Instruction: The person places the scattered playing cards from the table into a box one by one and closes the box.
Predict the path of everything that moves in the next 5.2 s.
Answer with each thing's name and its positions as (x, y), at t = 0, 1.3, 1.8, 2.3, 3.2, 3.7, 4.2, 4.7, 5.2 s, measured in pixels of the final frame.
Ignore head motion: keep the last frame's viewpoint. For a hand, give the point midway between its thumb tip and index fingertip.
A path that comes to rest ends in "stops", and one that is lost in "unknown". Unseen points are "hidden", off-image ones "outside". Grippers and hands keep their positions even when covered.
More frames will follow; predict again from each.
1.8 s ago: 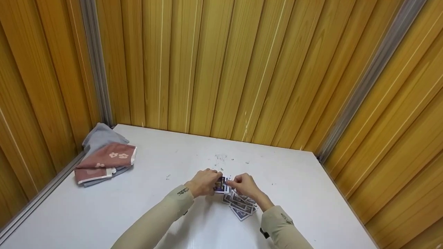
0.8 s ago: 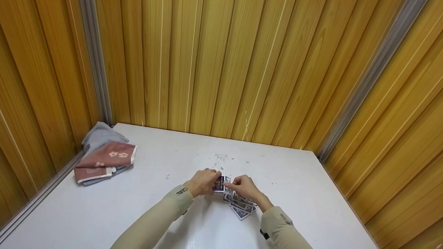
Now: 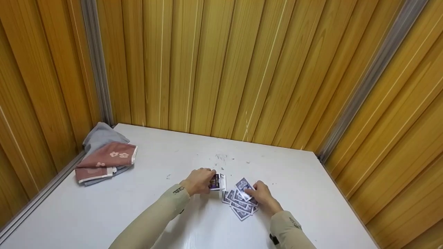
blue-backed playing card: (246, 189) (233, 183) (231, 183) (230, 182) stops
right hand: (253, 192) (237, 180) (236, 178) (240, 182) (238, 184) (236, 184) stops

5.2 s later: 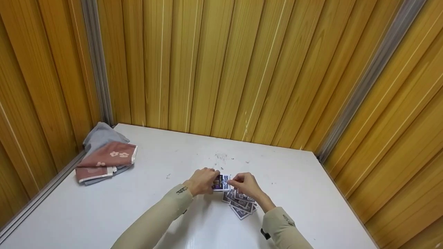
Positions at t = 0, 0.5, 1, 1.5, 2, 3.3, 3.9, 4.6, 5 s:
blue-backed playing card: (245, 197) (245, 197) (245, 197) (251, 192) (253, 188) (235, 185) (234, 184) (234, 184) (231, 182)
right hand: (233, 185) (232, 185) (237, 181) (258, 194) (262, 186) (241, 180) stops

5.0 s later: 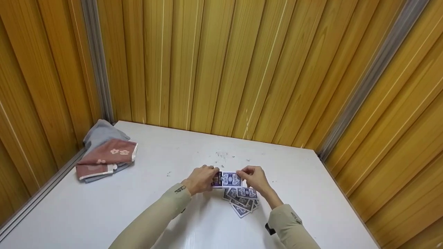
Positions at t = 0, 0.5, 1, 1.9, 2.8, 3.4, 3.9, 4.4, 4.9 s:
blue-backed playing card: (247, 193) (247, 193) (247, 193) (247, 193) (247, 193) (250, 195) (245, 182) (234, 181) (232, 184)
right hand: (242, 176) (240, 178) (238, 180) (234, 182) (235, 184) (256, 196) (249, 184) (237, 180) (234, 181)

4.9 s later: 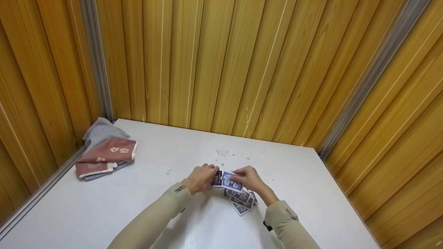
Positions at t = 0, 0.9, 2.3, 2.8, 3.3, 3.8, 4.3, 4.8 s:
blue-backed playing card: (239, 195) (239, 195) (239, 195) (239, 195) (239, 195) (239, 195) (240, 191) (239, 174)
right hand: (234, 179) (234, 178) (235, 179) (234, 180) (233, 182) (238, 181) (248, 193) (249, 174)

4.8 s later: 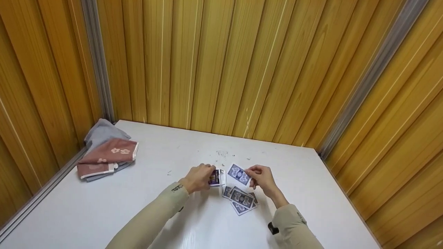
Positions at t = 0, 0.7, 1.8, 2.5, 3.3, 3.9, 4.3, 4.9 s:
blue-backed playing card: (239, 174) (232, 180) (227, 178) (227, 177) hidden hidden hidden hidden
blue-backed playing card: (242, 199) (242, 199) (242, 199) (242, 199) (242, 199) (241, 197) (243, 188) (235, 177)
right hand: (249, 175) (240, 176) (236, 178) (234, 179) (238, 180) (250, 199) (251, 191) (241, 180)

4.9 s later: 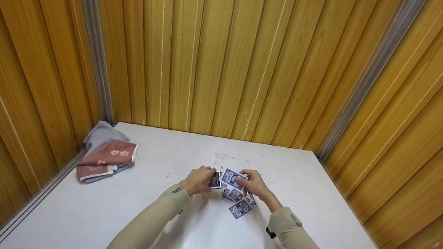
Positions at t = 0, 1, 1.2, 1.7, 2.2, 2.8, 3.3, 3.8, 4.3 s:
right hand: (239, 182) (234, 181) (235, 181) (240, 182) (237, 182) (233, 181) (233, 182) (234, 180) (243, 196)

